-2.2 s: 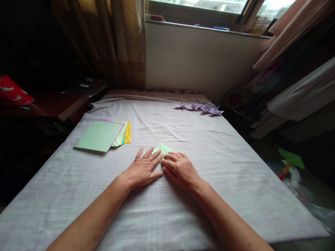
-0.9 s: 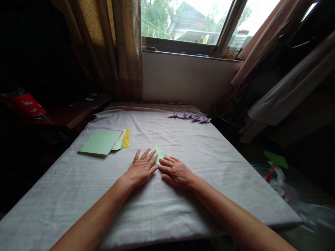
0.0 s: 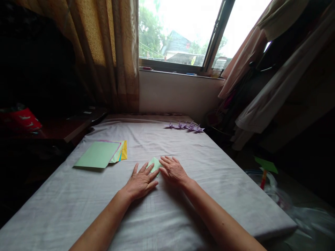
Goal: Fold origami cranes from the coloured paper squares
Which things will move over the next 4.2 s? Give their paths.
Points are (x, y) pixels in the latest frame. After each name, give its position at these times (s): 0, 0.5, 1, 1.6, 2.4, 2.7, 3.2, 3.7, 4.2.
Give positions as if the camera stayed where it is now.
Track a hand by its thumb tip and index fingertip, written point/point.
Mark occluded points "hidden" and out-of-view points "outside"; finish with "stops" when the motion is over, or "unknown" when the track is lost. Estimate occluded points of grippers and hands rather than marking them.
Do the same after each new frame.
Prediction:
left hand: (157, 183)/(160, 171) (157, 183)/(158, 172) (157, 189)/(158, 180) (156, 187)/(158, 178) (151, 179)/(153, 167) (147, 174)/(151, 165) (145, 169)/(144, 162) (141, 170)/(141, 169) (140, 171)/(142, 167)

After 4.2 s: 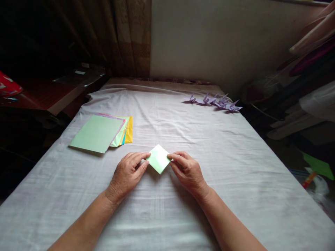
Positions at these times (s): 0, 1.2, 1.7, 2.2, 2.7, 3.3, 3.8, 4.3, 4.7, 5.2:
left hand: (147, 162)/(150, 156) (154, 169)/(155, 169) (155, 166)/(153, 169) (153, 164)/(153, 161) (154, 165)/(154, 165) (155, 165)/(153, 164) (155, 165)/(153, 165) (152, 165)/(153, 165) (156, 164)/(152, 165) (150, 167)/(153, 165)
right hand: (172, 162)/(166, 157) (167, 167)/(164, 164) (168, 162)/(167, 162) (168, 161)/(170, 163) (167, 160)/(170, 163) (162, 164)/(168, 160) (163, 162)/(168, 159) (171, 161)/(168, 161) (168, 161)/(168, 161) (170, 160)/(167, 156)

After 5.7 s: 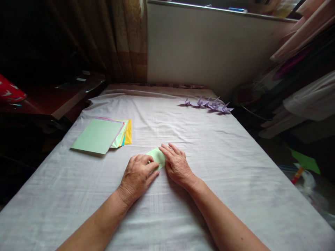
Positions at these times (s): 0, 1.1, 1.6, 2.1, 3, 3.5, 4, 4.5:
left hand: (156, 170)/(159, 167) (150, 165)/(155, 162) (146, 166)/(153, 164) (149, 165)/(150, 167) (151, 165)/(154, 163) (152, 165)/(155, 162) (151, 165)/(156, 162) (146, 168)/(153, 166)
right hand: (169, 162)/(159, 149) (164, 169)/(159, 167) (161, 162)/(162, 165) (161, 161)/(163, 165) (161, 160)/(164, 163) (159, 162)/(163, 162) (164, 161)/(164, 161) (164, 160)/(163, 162)

